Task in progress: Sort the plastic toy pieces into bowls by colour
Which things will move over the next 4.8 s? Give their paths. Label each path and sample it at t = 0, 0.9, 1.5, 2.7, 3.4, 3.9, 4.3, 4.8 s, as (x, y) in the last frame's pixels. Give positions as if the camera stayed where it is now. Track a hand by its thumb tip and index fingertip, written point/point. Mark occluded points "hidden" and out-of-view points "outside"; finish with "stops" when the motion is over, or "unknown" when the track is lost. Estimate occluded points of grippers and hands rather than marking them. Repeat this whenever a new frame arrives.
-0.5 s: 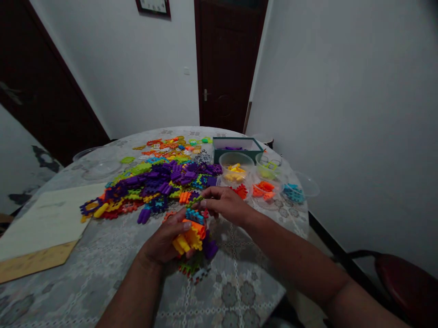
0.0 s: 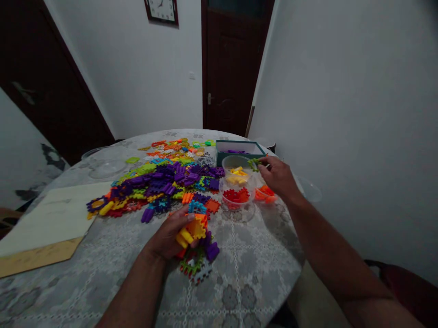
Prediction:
blue lattice toy piece: (197, 208) (197, 207) (252, 180) hidden hidden hidden hidden hidden
flat yellow gear piece: (196, 229) (196, 227) (194, 216) (200, 215) (202, 213) hidden hidden hidden
orange ribbed block: hidden hidden hidden hidden (197, 222) (200, 209) (204, 209) (266, 175)
left hand: (198, 216)/(197, 214) (198, 215)/(200, 212) (194, 207)/(200, 204) (200, 213)/(197, 208) (198, 209)/(201, 208) (197, 214)/(201, 202) (201, 211)/(202, 207) (196, 204)/(195, 206)
right hand: (259, 167)/(257, 164) (218, 201)/(213, 198) (263, 182)/(258, 178) (272, 202)/(267, 195) (214, 216)/(206, 214) (239, 171)/(234, 165) (209, 213)/(209, 211) (266, 177)/(264, 169)

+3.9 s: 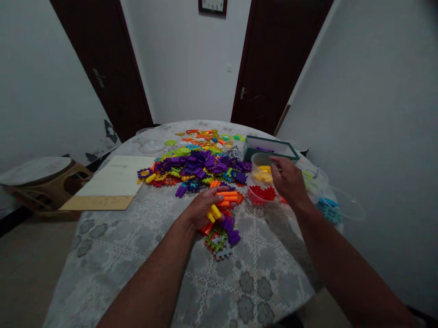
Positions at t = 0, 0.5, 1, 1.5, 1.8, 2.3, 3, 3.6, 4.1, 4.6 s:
orange ribbed block: (228, 194) (232, 195) (301, 176) hidden hidden hidden hidden hidden hidden hidden
orange ribbed block: (224, 204) (227, 205) (223, 197) (227, 199) (234, 202) (302, 180) hidden hidden hidden hidden
yellow ribbed block: (214, 213) (216, 213) (215, 211) (215, 214) (215, 215) (214, 207) (220, 215) (274, 156) hidden hidden
orange ribbed block: (206, 228) (206, 228) (206, 228) (206, 228) (206, 228) (206, 228) (206, 228) (206, 228) (204, 222) (202, 215)
lime green ring gear: (216, 241) (216, 241) (216, 241) (216, 241) (216, 241) (216, 241) (216, 241) (216, 241) (216, 241) (214, 217)
left hand: (226, 198)/(229, 189) (230, 196)/(230, 193) (226, 189)/(223, 191) (228, 193)/(232, 191) (231, 194)/(234, 192) (208, 176)/(223, 184) (217, 186)/(235, 189) (209, 180)/(216, 181) (222, 269)/(224, 209) (214, 230)/(212, 193)
right hand: (271, 166)/(267, 160) (237, 200)/(236, 198) (300, 178)/(299, 170) (232, 210)/(222, 201) (243, 208)/(236, 199) (300, 181)/(305, 170) (225, 222)/(219, 210) (279, 161)/(281, 153) (236, 273)/(235, 221) (215, 231)/(219, 201)

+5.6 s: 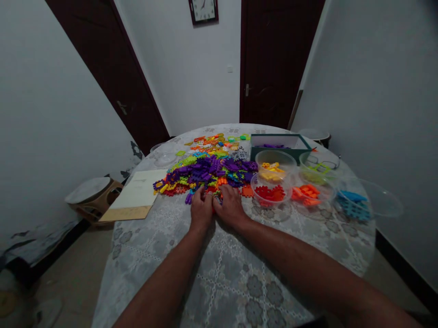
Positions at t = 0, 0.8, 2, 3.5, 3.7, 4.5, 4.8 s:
orange lattice toy pieces: hidden hidden hidden (216, 181) (217, 182) (222, 181) (254, 167)
orange ribbed block: hidden hidden (202, 190) (209, 195) (211, 195) (215, 201) (214, 199)
left hand: (211, 192)/(206, 186) (223, 186)/(221, 185) (202, 183)/(200, 181) (214, 186)/(210, 178) (216, 186)/(213, 178) (222, 191)/(220, 176) (220, 190)/(220, 179)
right hand: (214, 197)/(218, 189) (226, 186)/(221, 189) (219, 164)/(218, 160) unknown

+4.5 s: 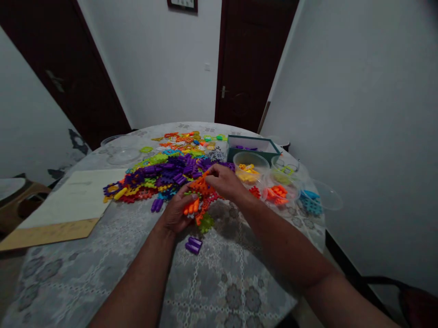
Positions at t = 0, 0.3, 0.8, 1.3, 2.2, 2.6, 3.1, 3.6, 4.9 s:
orange lattice toy pieces: (201, 185) (236, 169) (272, 180) (273, 180) (276, 186) hidden hidden hidden hidden
orange ribbed block: (192, 208) (191, 205) (190, 204) (189, 203) (188, 203) (188, 202) (187, 202) (189, 199) (187, 191)
left hand: (200, 196)/(197, 179) (198, 195)/(198, 182) (198, 194)/(197, 180) (197, 194)/(195, 180) (196, 194)/(195, 180) (193, 193)/(192, 181) (192, 191)/(191, 181) (195, 191)/(193, 182) (186, 185)/(187, 182)
right hand: (209, 178)/(207, 178) (240, 166)/(239, 165) (279, 174)/(278, 174) (288, 172)/(286, 172) (289, 177)/(283, 174) (219, 235)/(211, 228) (194, 256)/(186, 245) (239, 178)/(236, 172) (191, 197)/(187, 185)

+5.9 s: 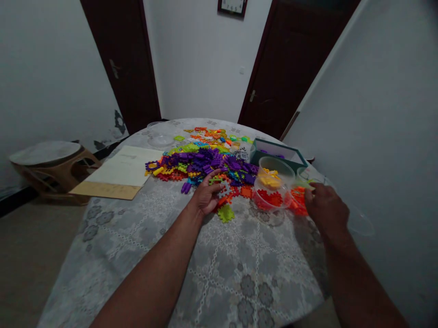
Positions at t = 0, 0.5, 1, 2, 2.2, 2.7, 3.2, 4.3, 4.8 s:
lime green ring gear: (216, 185) (218, 187) (216, 188) (217, 183) (219, 184) (219, 185) (222, 186) (244, 202) (302, 177)
orange triangle toy piece: hidden hidden (227, 194) (225, 229) stops
orange ring gear: hidden hidden hidden (226, 181) (227, 181) (241, 179) (287, 188) hidden hidden
left hand: (226, 187)/(221, 170) (229, 187)/(223, 172) (221, 181)/(221, 175) (218, 183)/(220, 174) (220, 184)/(222, 173) (221, 182)/(223, 175) (221, 179)/(227, 175) (240, 199)/(239, 195) (235, 188)/(231, 186)
right hand: (308, 189)/(309, 184) (231, 201)/(232, 184) (231, 187)/(230, 187) (239, 167)/(235, 166) (230, 182)/(225, 180) (248, 177)/(244, 176) (294, 183)/(292, 182) (248, 204)/(245, 204) (307, 176)/(306, 172)

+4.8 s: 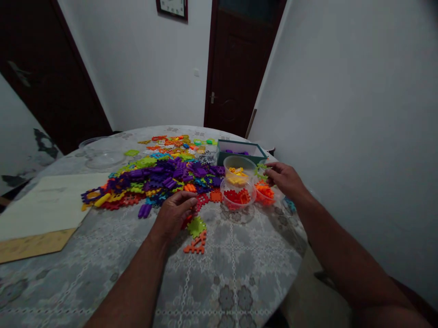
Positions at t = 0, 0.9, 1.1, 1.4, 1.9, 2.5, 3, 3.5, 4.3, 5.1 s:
solid lime green gear: (196, 227) (197, 217) (196, 216) hidden hidden hidden hidden hidden hidden hidden
orange triangle toy piece: (197, 244) (191, 239) (190, 235) hidden hidden hidden hidden hidden hidden hidden
red gear piece: (190, 217) (181, 222) (181, 222) (181, 222) hidden hidden hidden hidden hidden hidden
handful of mixed toy pieces: hidden hidden hidden (169, 204) (181, 210) (185, 211) (186, 208) (186, 211) (189, 206) (192, 206)
left hand: (198, 200)/(195, 198) (150, 195)/(143, 188) (161, 200)/(152, 192) (171, 202)/(166, 197) (175, 204)/(169, 199) (181, 205)/(172, 196) (184, 211)/(180, 202) (183, 211)/(180, 206) (184, 205)/(177, 198) (195, 206)/(183, 193)
right hand: (264, 169)/(264, 166) (189, 248)/(187, 220) (189, 239)/(188, 216) (190, 235)/(190, 216) (190, 236)/(188, 218) (193, 226)/(193, 207) (195, 225)/(190, 209) (199, 217)/(191, 210) (205, 202)/(196, 202) (205, 199)/(197, 200)

